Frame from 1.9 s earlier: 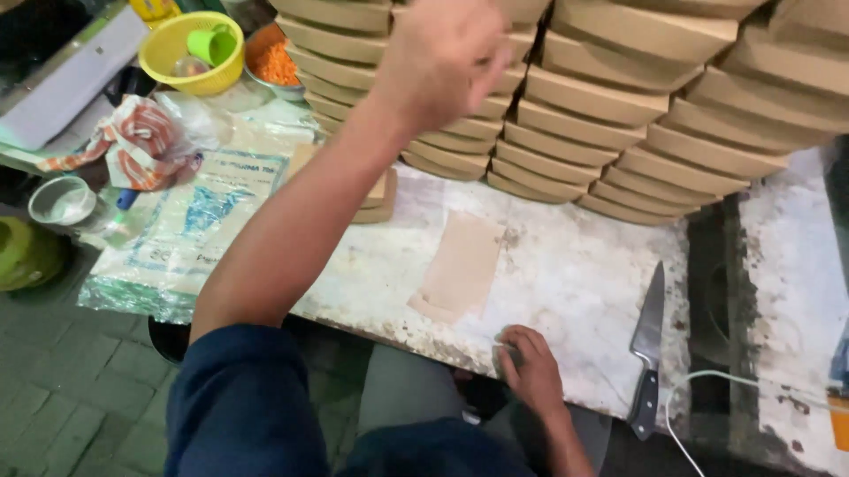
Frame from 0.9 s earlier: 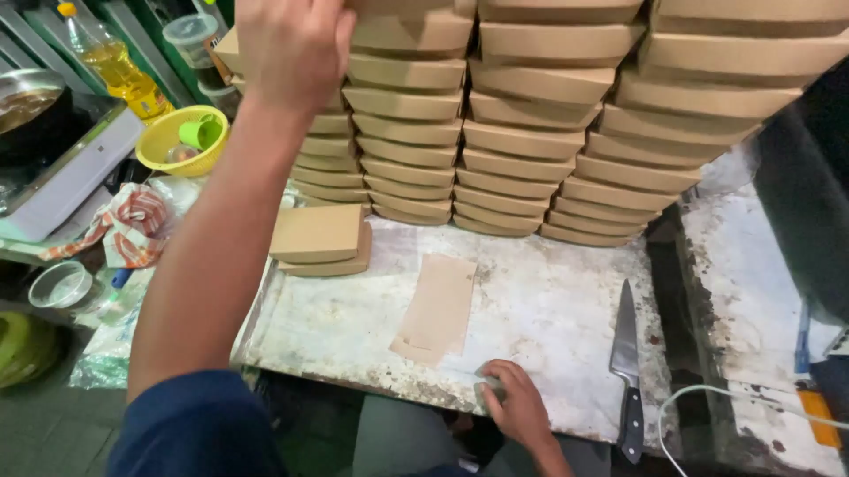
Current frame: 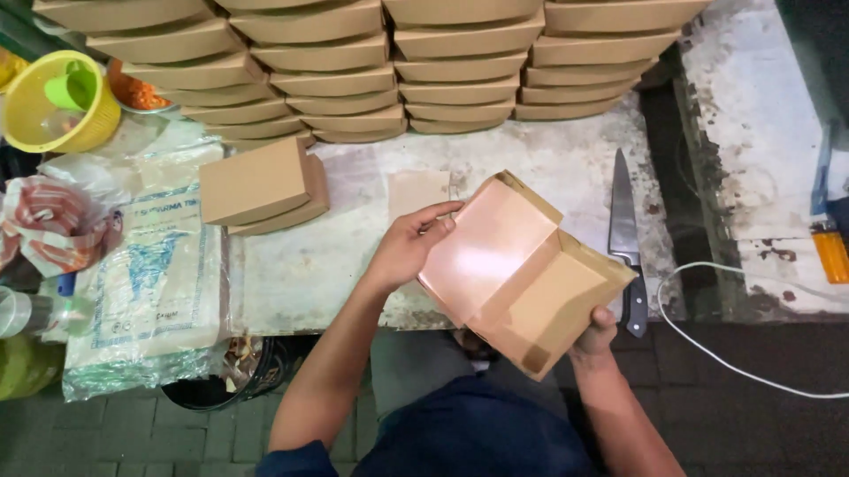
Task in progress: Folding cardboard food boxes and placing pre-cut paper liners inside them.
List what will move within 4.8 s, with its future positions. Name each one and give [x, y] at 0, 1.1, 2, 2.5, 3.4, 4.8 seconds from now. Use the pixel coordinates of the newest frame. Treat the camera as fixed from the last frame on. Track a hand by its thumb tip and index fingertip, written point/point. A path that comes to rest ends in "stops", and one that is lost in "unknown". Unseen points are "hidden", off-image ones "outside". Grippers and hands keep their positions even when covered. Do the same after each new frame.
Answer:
brown cardboard food box: [524, 276] [533, 213] [533, 222] [532, 188] [531, 214] [536, 220]
brown paper liner: [419, 196] [421, 216] [431, 212] [541, 246] [537, 261] [534, 259]
left hand: [456, 221]/[466, 202] [451, 274]/[417, 242] [411, 254]/[421, 238] [459, 239]/[459, 242] [512, 299]/[522, 293] [493, 280]/[497, 279]
right hand: [594, 304]/[571, 266] [583, 292]/[612, 263] [554, 303]/[556, 292] [566, 300]/[570, 292] [578, 307]/[581, 306] [579, 240]/[595, 245]

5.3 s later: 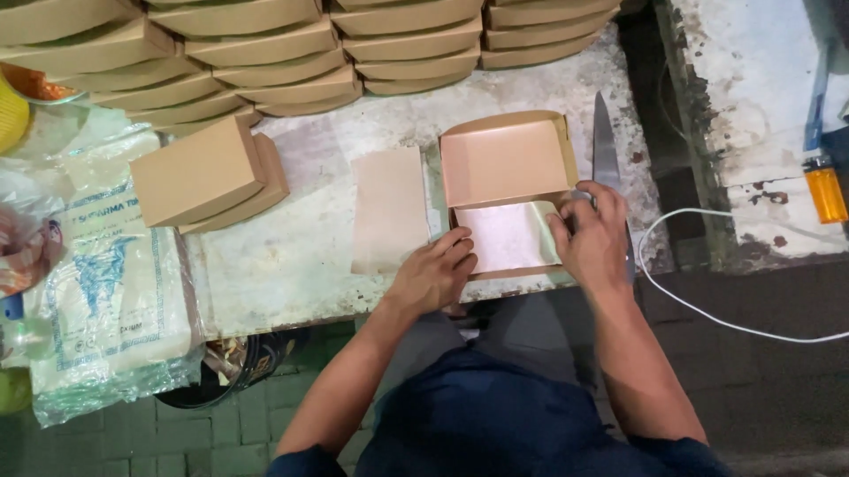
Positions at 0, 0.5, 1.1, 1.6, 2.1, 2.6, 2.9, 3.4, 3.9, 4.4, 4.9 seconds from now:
brown cardboard food box: [509, 193] [508, 191] [508, 197] [509, 195] [509, 196] [506, 200] [501, 244] [503, 238] [495, 239] stops
brown paper liner: [507, 236] [514, 235] [510, 240] [513, 238] [509, 240] [500, 245] [493, 263] hidden hidden hidden hidden
left hand: [473, 265]/[473, 262] [470, 255]/[469, 237] [460, 243]/[458, 234] [476, 259]/[476, 226] [462, 245]/[465, 219] [450, 168]/[433, 144] [430, 237]/[451, 195] [451, 296]/[462, 246] [462, 295]/[465, 263] [455, 297]/[460, 268] [472, 288]/[478, 268]
right hand: [552, 219]/[568, 217] [550, 243]/[557, 218] [564, 251]/[555, 231] [540, 263]/[538, 219] [543, 262]/[548, 224] [534, 295]/[582, 225] [539, 283]/[587, 230] [544, 263]/[583, 220] [548, 259]/[577, 217] [549, 260]/[574, 218] [544, 258]/[585, 215]

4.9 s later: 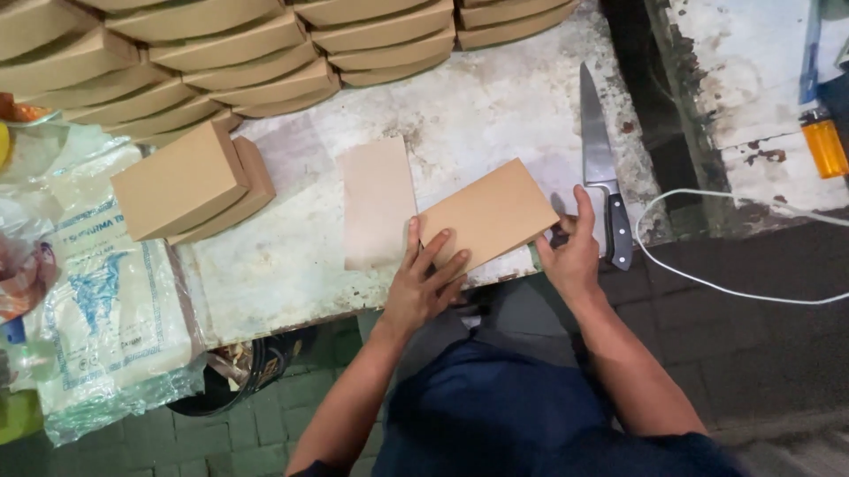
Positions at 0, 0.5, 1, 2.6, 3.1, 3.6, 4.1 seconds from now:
brown cardboard food box: [486, 217] [484, 220] [438, 244] [151, 178] stops
left hand: [465, 273]/[469, 253] [465, 280]/[453, 254] [375, 307]/[345, 278] [100, 314]/[90, 314] [39, 207]/[9, 195] unknown
right hand: [539, 237]/[577, 189] [556, 237]/[567, 208] [505, 275]/[515, 263] unknown

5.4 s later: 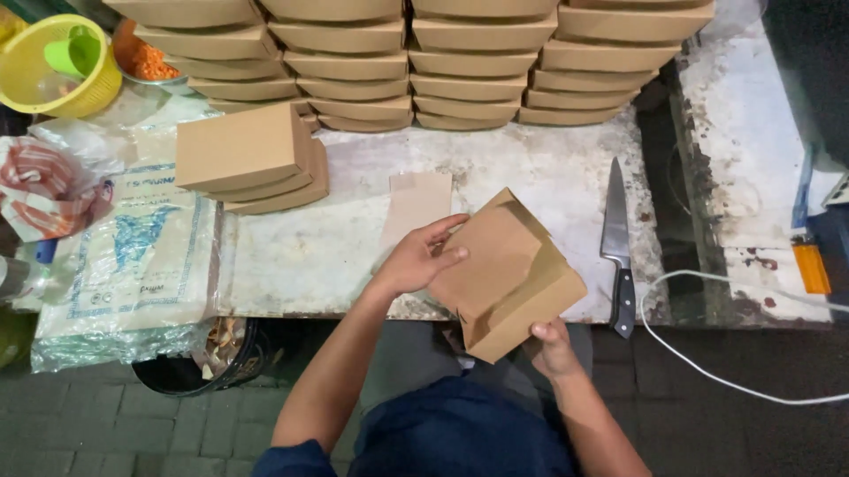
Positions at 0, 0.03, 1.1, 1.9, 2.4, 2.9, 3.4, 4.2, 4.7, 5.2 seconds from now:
brown cardboard food box: [507, 274] [506, 279] [504, 245] [491, 239] [491, 246] [500, 235] stops
brown paper liner: [418, 205] [418, 205] [418, 205] [418, 205] [403, 237] [407, 257] [368, 264] [486, 256] [488, 266] [490, 270]
left hand: [463, 246]/[465, 213] [469, 254]/[470, 217] [428, 243]/[410, 218] [442, 234]/[403, 185] [427, 318]/[416, 271] [406, 322]/[411, 303] [342, 275]/[336, 259] [549, 277]/[541, 255] [439, 255]/[435, 240] [436, 277]/[449, 248]
right hand: [538, 324]/[522, 297] [536, 328]/[524, 299] [565, 295]/[541, 267] [543, 260]/[558, 237] [547, 256]/[551, 246] [549, 256]/[556, 244] [549, 254]/[553, 242] [544, 257]/[546, 243] [548, 257]/[551, 239] [531, 279]/[531, 255]

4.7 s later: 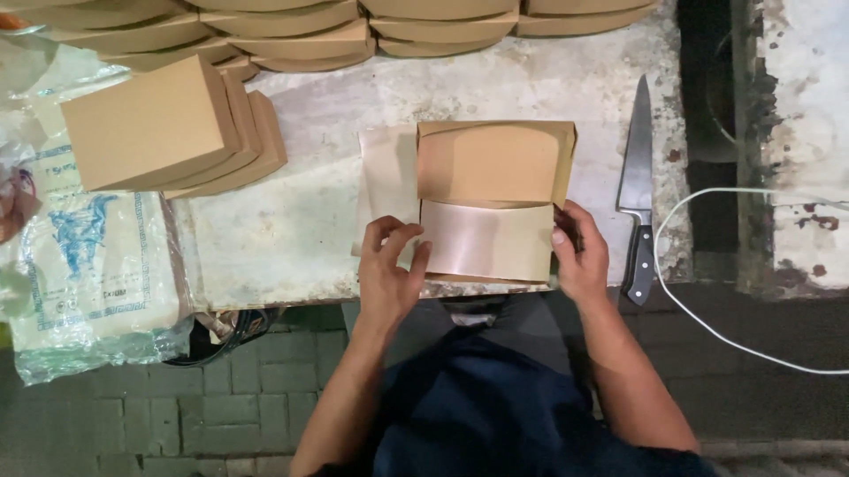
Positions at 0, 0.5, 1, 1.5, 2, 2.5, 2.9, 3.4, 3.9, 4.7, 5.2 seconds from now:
brown cardboard food box: [492, 199] [498, 200] [504, 203] [506, 207] [488, 205] [491, 251] [489, 247] [483, 246] [486, 245] [468, 259] [359, 285]
brown paper liner: [486, 241] [488, 242] [491, 239] [489, 239] [479, 246] [482, 282] hidden hidden hidden hidden hidden
left hand: [426, 244]/[419, 230] [427, 258]/[440, 221] [427, 264]/[433, 212] [433, 260]/[434, 214] [424, 177]/[380, 138] [408, 286]/[441, 250] [423, 294]/[449, 266] [427, 293]/[447, 269] [467, 302]/[470, 282] [454, 350]/[428, 299] [332, 332]/[326, 308]
right hand: [556, 230]/[560, 205] [535, 257]/[535, 228] [519, 266]/[529, 233] [532, 261]/[533, 240] [527, 255]/[562, 212] [525, 282]/[577, 231] [535, 272]/[581, 226] [538, 270]/[579, 223] [536, 264]/[584, 226] [551, 266]/[553, 244] [430, 291]/[441, 260]

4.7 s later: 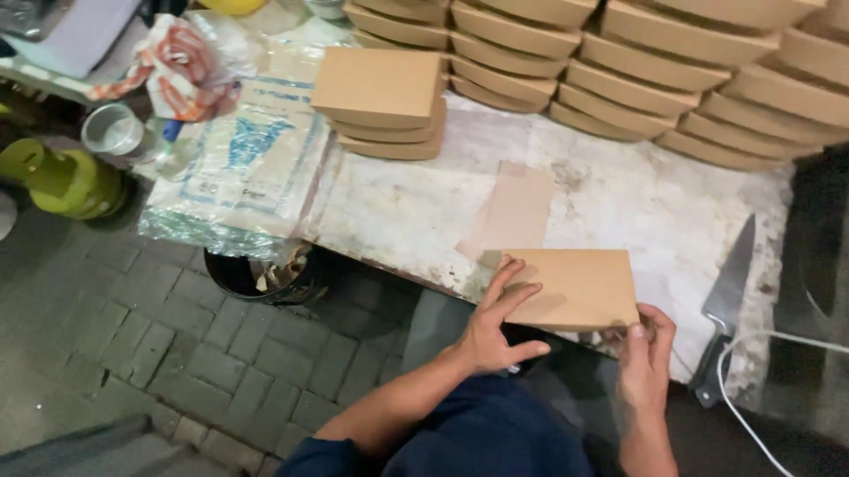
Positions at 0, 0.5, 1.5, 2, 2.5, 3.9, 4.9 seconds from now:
brown cardboard food box: [568, 288] [473, 264] [387, 64] [448, 60] stops
brown paper liner: [517, 208] [517, 208] [511, 218] [514, 218] [519, 213] hidden [512, 177]
left hand: [547, 345]/[543, 291] [456, 280]/[469, 254] [396, 97]/[388, 17] unknown
right hand: [635, 327]/[641, 311] [526, 298]/[546, 277] [505, 283]/[518, 249] [514, 272]/[513, 262] [537, 270]/[531, 266] [625, 342]/[665, 312] [625, 345]/[653, 319]

